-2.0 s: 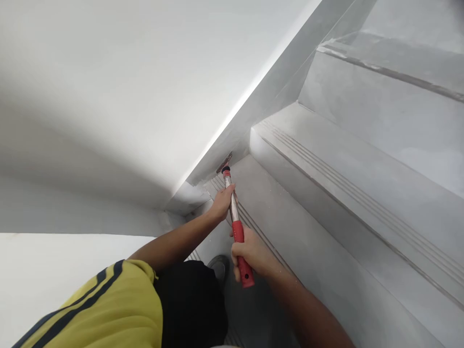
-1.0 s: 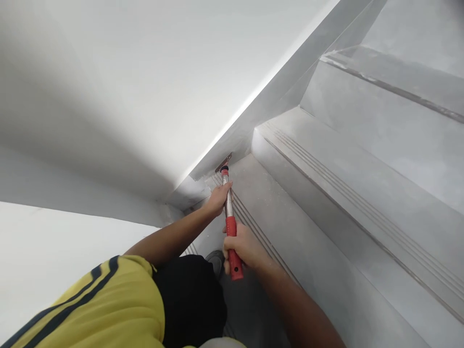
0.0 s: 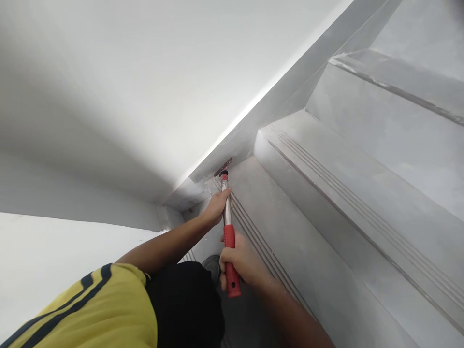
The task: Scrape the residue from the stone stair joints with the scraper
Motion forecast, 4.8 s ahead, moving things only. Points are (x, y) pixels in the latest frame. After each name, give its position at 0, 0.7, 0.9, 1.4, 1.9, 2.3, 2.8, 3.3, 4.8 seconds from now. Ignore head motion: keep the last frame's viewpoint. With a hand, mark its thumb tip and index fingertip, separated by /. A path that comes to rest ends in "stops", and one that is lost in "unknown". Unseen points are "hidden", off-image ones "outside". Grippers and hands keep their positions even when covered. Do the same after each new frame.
long scraper with red handle: (229, 226) (237, 214) (238, 217) (250, 214) (259, 212) (260, 205) (265, 211) (272, 192) (268, 203)
left hand: (232, 188)/(230, 199) (236, 186)/(235, 195) (239, 181)/(239, 193) (247, 179)/(246, 190) (254, 175)/(253, 184) (253, 171)/(253, 181) (256, 172)/(256, 181) (261, 170)/(256, 179) (260, 172)/(254, 182)
right hand: (222, 260)/(221, 240) (230, 250)/(229, 232) (235, 252)/(230, 231) (247, 242)/(240, 224) unknown

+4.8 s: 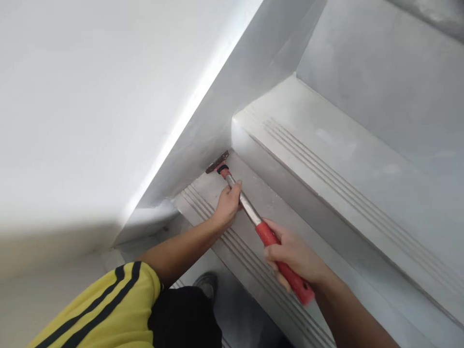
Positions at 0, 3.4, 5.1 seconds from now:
long scraper with red handle: (260, 224) (234, 250) (232, 258)
left hand: (244, 178)/(238, 192) (222, 202)/(224, 218) (221, 201)/(220, 213)
right hand: (267, 257)/(255, 238) (238, 300)/(231, 267) (232, 305)/(229, 280)

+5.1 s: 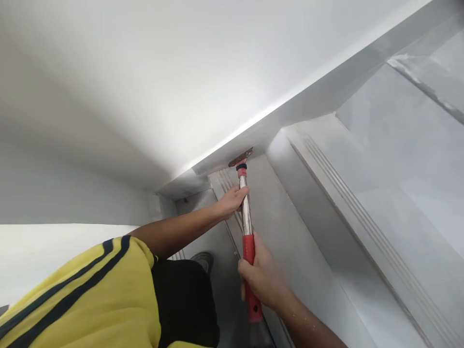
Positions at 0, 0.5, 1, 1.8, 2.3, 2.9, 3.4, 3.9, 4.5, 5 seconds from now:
long scraper with red handle: (248, 233) (240, 241) (241, 240) (240, 238) (235, 240) (236, 243) (230, 242) (230, 242) (232, 243) (233, 246)
left hand: (250, 188)/(246, 197) (240, 192)/(236, 200) (241, 189)/(238, 198) unknown
right hand: (242, 266)/(242, 249) (232, 271)/(234, 253) (233, 269)/(234, 251) (232, 271)/(233, 256) (231, 273)/(232, 255) (229, 274)/(229, 256) (226, 273)/(227, 257) (225, 273)/(225, 257) (227, 273)/(227, 255) (225, 272)/(226, 253)

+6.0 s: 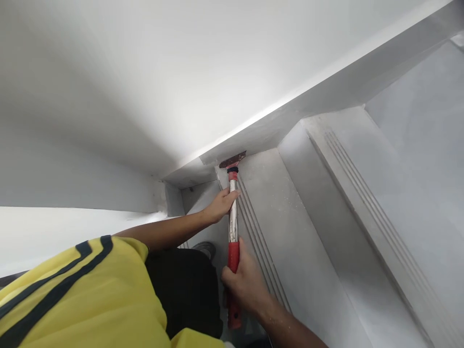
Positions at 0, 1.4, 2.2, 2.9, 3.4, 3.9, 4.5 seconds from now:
long scraper with red handle: (233, 239) (234, 238) (270, 220) (302, 194) (298, 198) (302, 198) (284, 219)
left hand: (241, 191)/(237, 198) (241, 191)/(237, 201) (269, 177)/(264, 191) (291, 163)/(283, 173) (290, 166)/(282, 177) (292, 166)/(283, 177) (283, 180)/(283, 185)
right hand: (227, 271)/(227, 254) (226, 273)/(229, 250) (272, 251)/(273, 221) (332, 215)/(323, 207) (324, 225)/(317, 219) (327, 229)/(320, 224) (288, 254)/(281, 232)

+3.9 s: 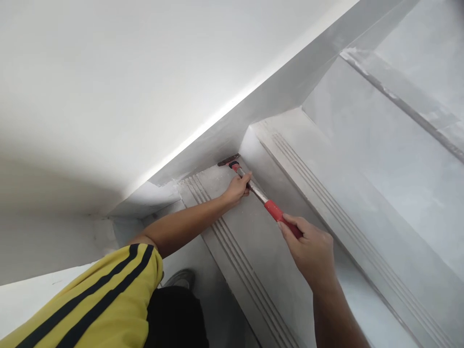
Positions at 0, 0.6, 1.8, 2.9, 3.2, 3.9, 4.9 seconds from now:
long scraper with red handle: (265, 200) (253, 224) (251, 210) (257, 211) (260, 211) (264, 208) (272, 209)
left hand: (253, 171)/(247, 182) (245, 187)/(247, 191) (251, 178)/(249, 181) (257, 173)/(253, 179) (259, 171)/(255, 178) (262, 168)/(257, 176) (268, 164)/(260, 174)
right hand: (287, 226)/(282, 222) (260, 261)/(253, 238) (262, 251)/(260, 217) (266, 249)/(266, 216) (269, 250)/(269, 215) (272, 252)/(274, 216) (280, 255)/(281, 216)

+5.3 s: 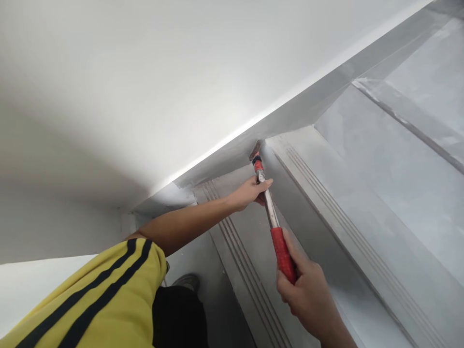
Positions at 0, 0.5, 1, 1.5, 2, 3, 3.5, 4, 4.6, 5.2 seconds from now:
long scraper with red handle: (275, 225) (250, 238) (254, 235) (253, 237) (271, 275) outside outside (306, 310) (306, 317) (289, 287)
left hand: (275, 177)/(269, 184) (251, 195)/(244, 200) (250, 194)/(242, 199) (250, 190)/(242, 198) (274, 232)/(268, 230) (328, 294)/(322, 300) (341, 308)/(333, 317) (319, 274)/(313, 281) (323, 271)/(314, 276) (301, 241)/(296, 245)
right hand: (281, 265)/(283, 227) (263, 288)/(261, 242) (260, 289)/(255, 244) (264, 289)/(260, 239) (263, 288)/(257, 270) (312, 332)/(305, 339) (325, 347)/outside (308, 311)/(298, 323) (307, 307)/(300, 321) (290, 276)/(283, 288)

